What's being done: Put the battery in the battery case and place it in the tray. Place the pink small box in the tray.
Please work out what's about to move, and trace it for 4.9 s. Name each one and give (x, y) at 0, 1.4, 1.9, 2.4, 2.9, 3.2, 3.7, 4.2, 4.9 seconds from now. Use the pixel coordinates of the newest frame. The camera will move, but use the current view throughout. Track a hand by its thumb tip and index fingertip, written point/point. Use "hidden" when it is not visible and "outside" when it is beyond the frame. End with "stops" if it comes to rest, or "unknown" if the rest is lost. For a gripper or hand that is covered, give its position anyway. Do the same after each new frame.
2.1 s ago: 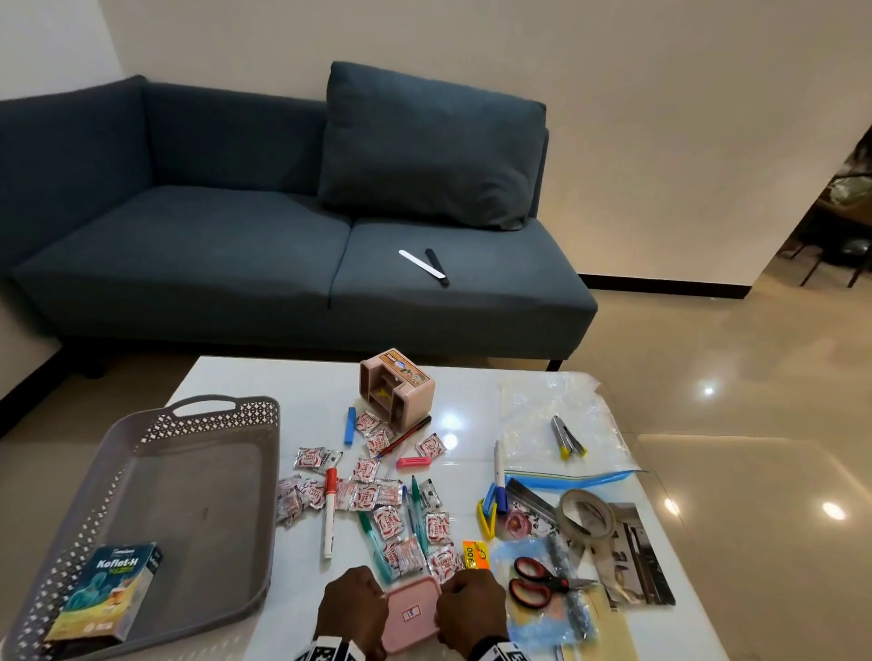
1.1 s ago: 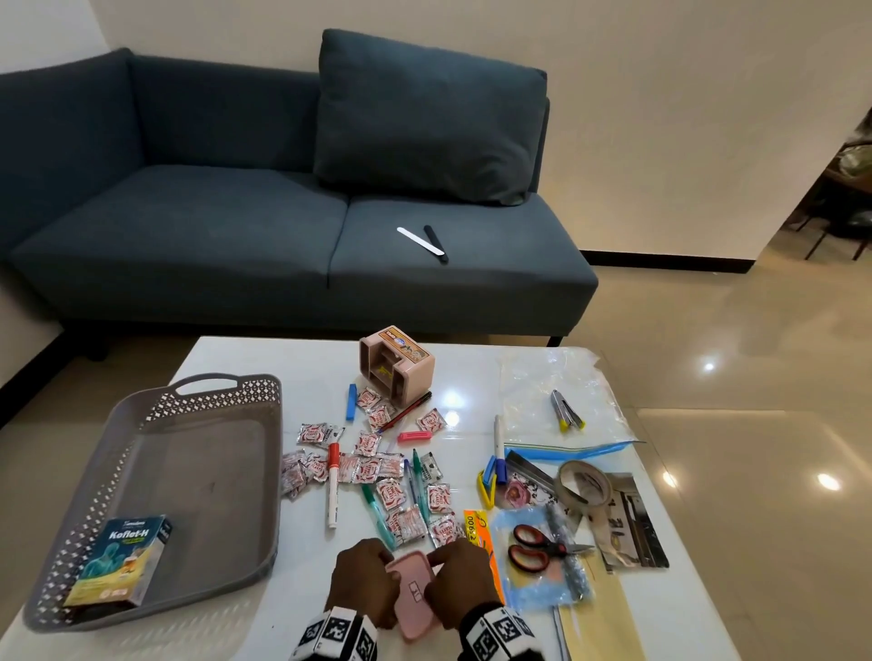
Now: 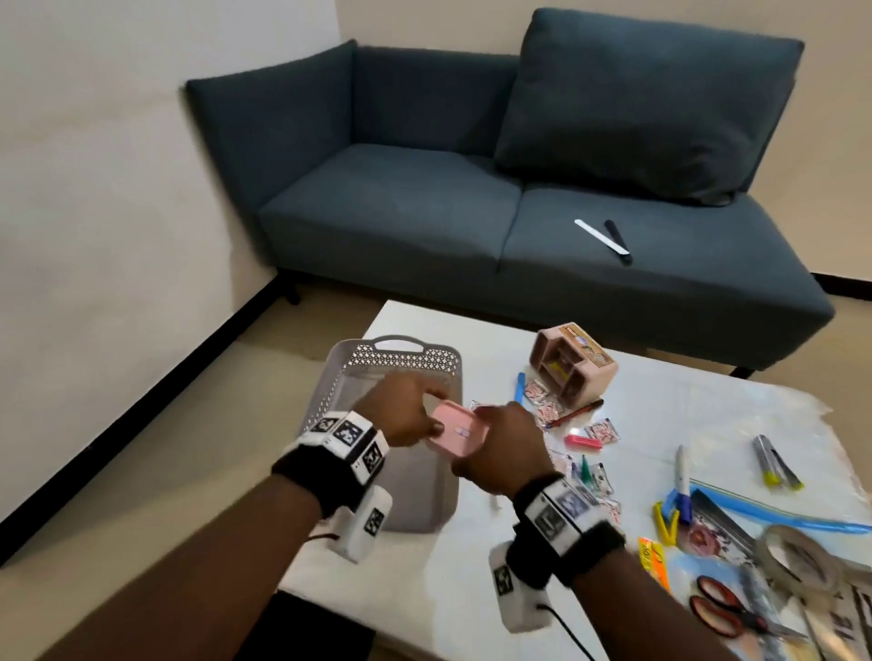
small pink lidded box: (458, 429) (340, 428) stops
tan paper envelope: (838, 638) (838, 638) (838, 638) (838, 638) (838, 638) outside outside (792, 591) (655, 568)
left hand: (440, 432)/(447, 399) (337, 416)/(330, 401) (512, 442)/(525, 396) (604, 626)/(606, 559) (639, 591)/(642, 568) outside outside (652, 521)/(646, 516) (596, 490)/(608, 493)
right hand: (456, 465)/(472, 435) (350, 436)/(367, 418) (510, 437)/(532, 409) (601, 621)/(637, 591) (684, 600)/(696, 584) outside outside (718, 603)/(731, 586) (635, 502)/(628, 486)

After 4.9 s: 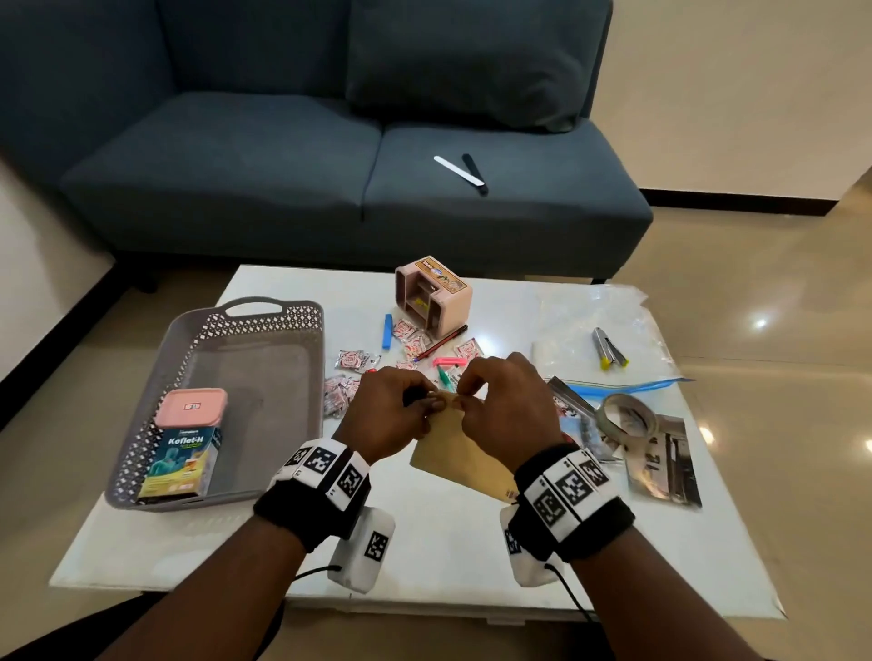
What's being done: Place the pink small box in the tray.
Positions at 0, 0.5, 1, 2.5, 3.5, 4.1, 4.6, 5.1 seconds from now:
tan paper envelope: (461, 452) (467, 461) (454, 414) (458, 435) (461, 456) (449, 482) stops
left hand: (437, 402)/(442, 402) (447, 391)/(441, 401) (404, 360)/(405, 378) (442, 428)/(439, 405) (420, 441)/(420, 434) (426, 500)/(404, 464) (504, 470)/(492, 426) (568, 537)/(564, 528)
right hand: (466, 403)/(458, 391) (465, 406)/(449, 402) (505, 426)/(502, 418) (474, 431)/(482, 428) (495, 446)/(488, 435) (540, 446)/(564, 459) (525, 470)/(541, 456) (661, 478)/(716, 488)

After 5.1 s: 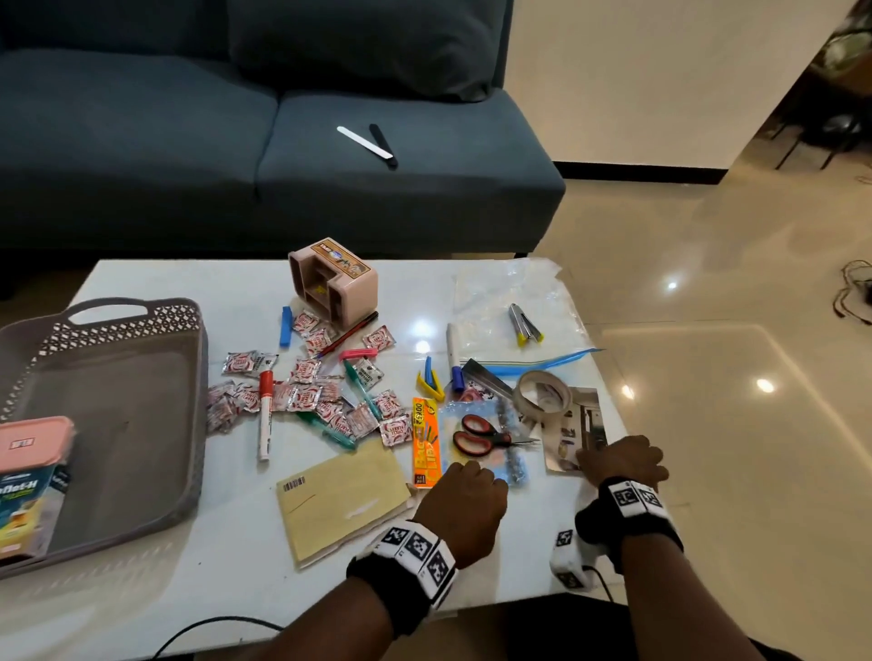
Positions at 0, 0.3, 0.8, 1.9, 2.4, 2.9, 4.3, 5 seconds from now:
photo card of dark tools: (575, 429) (567, 438) (559, 380) (390, 435) (349, 428) (396, 412) hidden hidden
photo card of pink flower: (484, 390) (484, 390) (484, 390) (465, 370) (420, 391) (368, 417) (332, 470) (348, 422)
left hand: (484, 529)/(481, 520) (500, 516)/(480, 496) (468, 451)/(473, 432) (371, 426)/(372, 432) (347, 385)/(365, 400) (360, 398)/(350, 377) (286, 503)/(300, 493) (315, 473)/(307, 416)
right hand: (576, 453)/(626, 455) (582, 449)/(607, 467) (584, 390)/(599, 386) (479, 352)/(490, 358) (440, 356)/(454, 371) (381, 389)/(389, 405) (379, 464)/(366, 458) (372, 429)/(381, 436)

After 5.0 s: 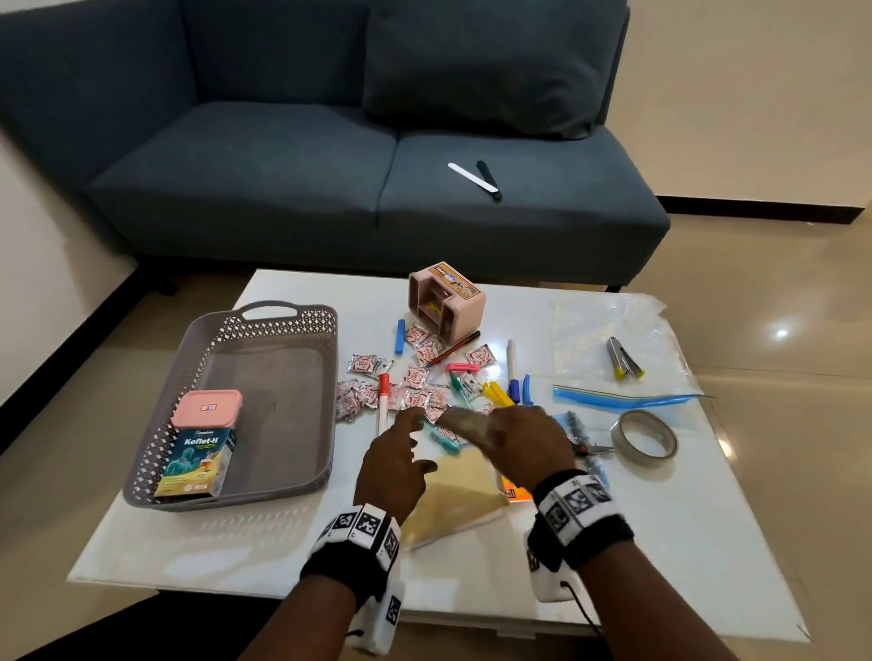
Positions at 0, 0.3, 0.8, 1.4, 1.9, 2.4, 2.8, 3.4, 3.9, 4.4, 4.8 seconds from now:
tan paper envelope: (451, 497) (463, 491) (460, 462) (462, 458) (463, 458) (468, 459) (467, 458) (474, 456) (477, 442) (476, 451) (471, 449)
photo card of pink flower: (465, 425) (561, 411) (575, 408) (552, 397) (572, 399) (587, 405) (568, 413) (532, 412) (545, 444) (533, 469) (530, 474)
left hand: (429, 467)/(427, 416) (463, 507)/(443, 441) (434, 435)/(443, 456) (434, 430)/(447, 446) (431, 433)/(446, 445) (439, 433)/(457, 444) (442, 436)/(461, 441) (457, 426)/(461, 448) (446, 409)/(451, 409) (442, 409)/(448, 399) (448, 407)/(449, 398)
right hand: (487, 435)/(493, 442) (557, 411)/(563, 422) (571, 415)/(573, 418) (553, 407)/(549, 409) (571, 406)/(575, 401) (578, 409)/(582, 403) (562, 418)/(569, 410) (541, 421)/(538, 415) (530, 447)/(525, 442) (535, 432)/(531, 423) (534, 429)/(533, 427)

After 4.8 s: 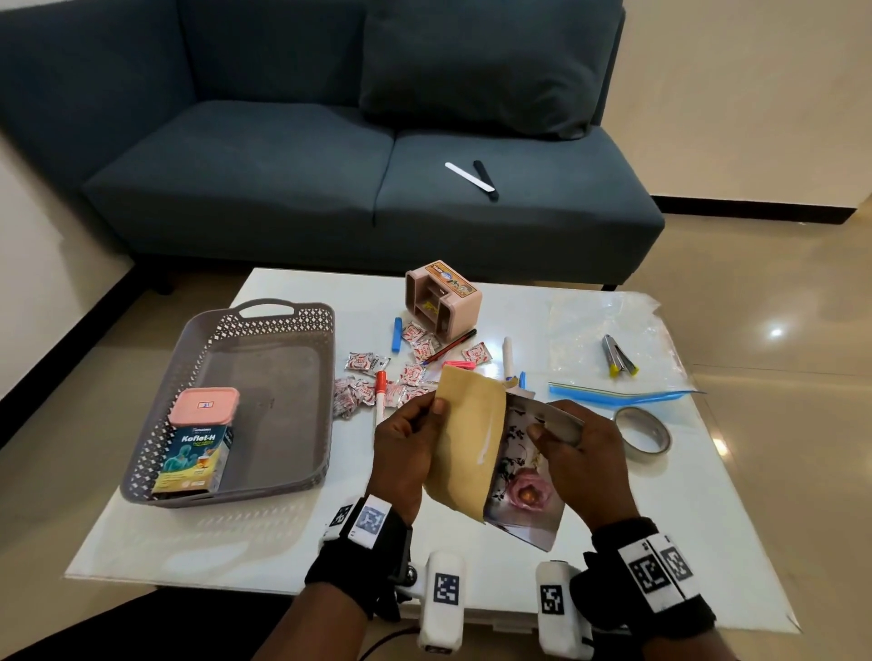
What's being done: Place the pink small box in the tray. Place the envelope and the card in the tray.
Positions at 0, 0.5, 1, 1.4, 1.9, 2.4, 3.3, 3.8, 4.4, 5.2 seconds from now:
tan paper envelope: (466, 442) (484, 455) (495, 463) (475, 442) (476, 433) (462, 416) (283, 406) (268, 439) (263, 432) (267, 438)
photo card of pink flower: (525, 467) (546, 474) (550, 480) (536, 439) (521, 436) hidden hidden hidden hidden hidden
left hand: (444, 403)/(445, 394) (469, 412)/(472, 401) (495, 423)/(495, 413) (455, 391)/(464, 398) (465, 391)/(464, 391) (468, 407)/(451, 394) (204, 490)/(219, 423) (240, 516)/(268, 452) (257, 506)/(280, 463) (486, 514)/(495, 491)
right hand: (529, 424)/(527, 421) (546, 404)/(545, 420) (537, 407)/(537, 423) (537, 433)/(538, 425) (517, 436)/(521, 433) (517, 408)/(519, 401) (294, 396)/(302, 391) (273, 428)/(279, 422) (270, 401)/(276, 398) (502, 506)/(511, 488)

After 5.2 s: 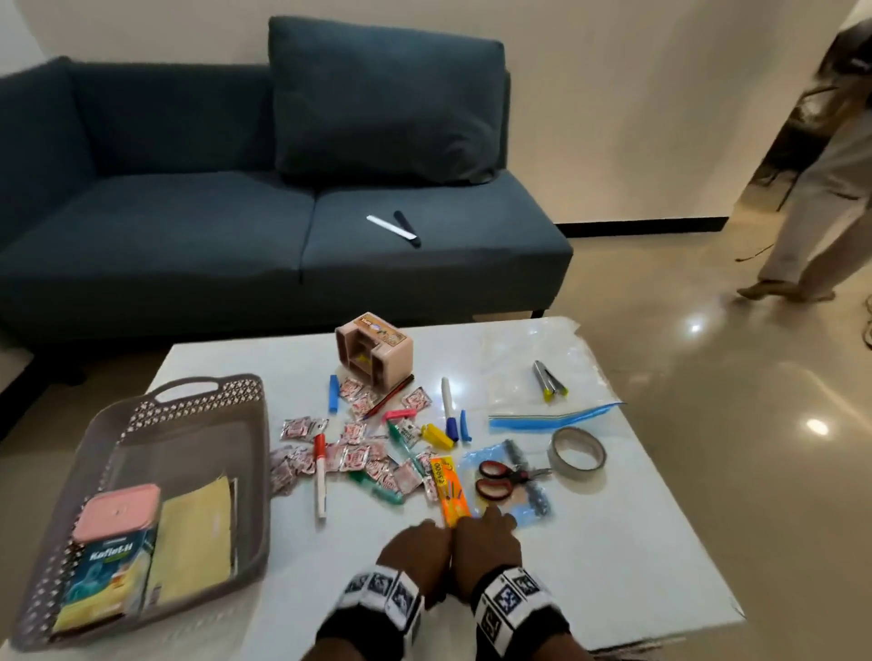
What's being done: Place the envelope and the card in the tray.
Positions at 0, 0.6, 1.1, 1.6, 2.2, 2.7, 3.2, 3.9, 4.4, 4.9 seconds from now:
plastic packet with orange header: (489, 485) (483, 479) (474, 490) (431, 512) (437, 507) (421, 525) (423, 531) (405, 558) (390, 560) (437, 551)
red and black scissors: (507, 478) (513, 471) (520, 474) (534, 476) (538, 488) (544, 504) (544, 504) (544, 504) (544, 504) hidden
left hand: (440, 567)/(447, 539) (462, 524)/(454, 508) (461, 525)/(472, 502) (426, 527)/(414, 517) (401, 529)/(403, 425) (398, 505)/(407, 498) (431, 499)/(440, 463) (378, 521)/(409, 499) (404, 462)/(408, 463) (381, 461)/(365, 431)
right hand: (455, 555)/(463, 532) (469, 525)/(478, 484) (480, 513)/(490, 460) (495, 510)/(499, 481) (437, 475)/(458, 430) (438, 499)/(436, 495) (441, 498)/(436, 475) (434, 471)/(432, 473) (414, 475)/(424, 463) (443, 459)/(436, 464)

